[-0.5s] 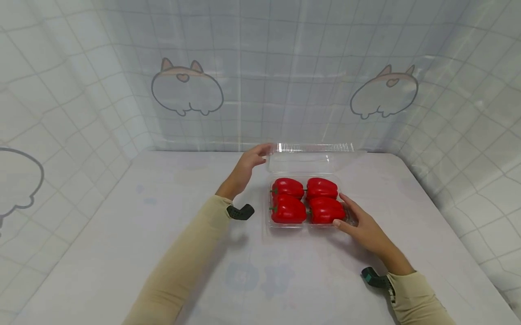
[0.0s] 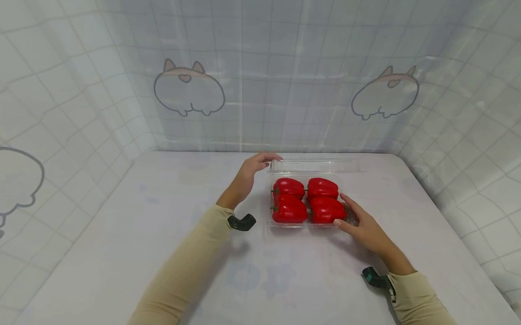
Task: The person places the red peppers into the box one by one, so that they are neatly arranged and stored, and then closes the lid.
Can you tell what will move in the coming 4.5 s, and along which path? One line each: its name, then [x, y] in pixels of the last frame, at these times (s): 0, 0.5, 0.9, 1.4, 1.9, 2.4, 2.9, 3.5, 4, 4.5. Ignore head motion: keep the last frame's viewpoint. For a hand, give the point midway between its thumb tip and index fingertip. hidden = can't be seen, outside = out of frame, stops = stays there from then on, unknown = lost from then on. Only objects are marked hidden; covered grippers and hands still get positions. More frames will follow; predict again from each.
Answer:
clear plastic box lid: [313, 164] [313, 177] [311, 186] [309, 191] [309, 194] stops
left hand: [267, 161] [273, 180] [273, 193] [273, 202] [273, 211] [268, 210] [264, 211] [263, 214] stops
right hand: [331, 209] [331, 209] [335, 209] [351, 204] [349, 207] [347, 212] stops

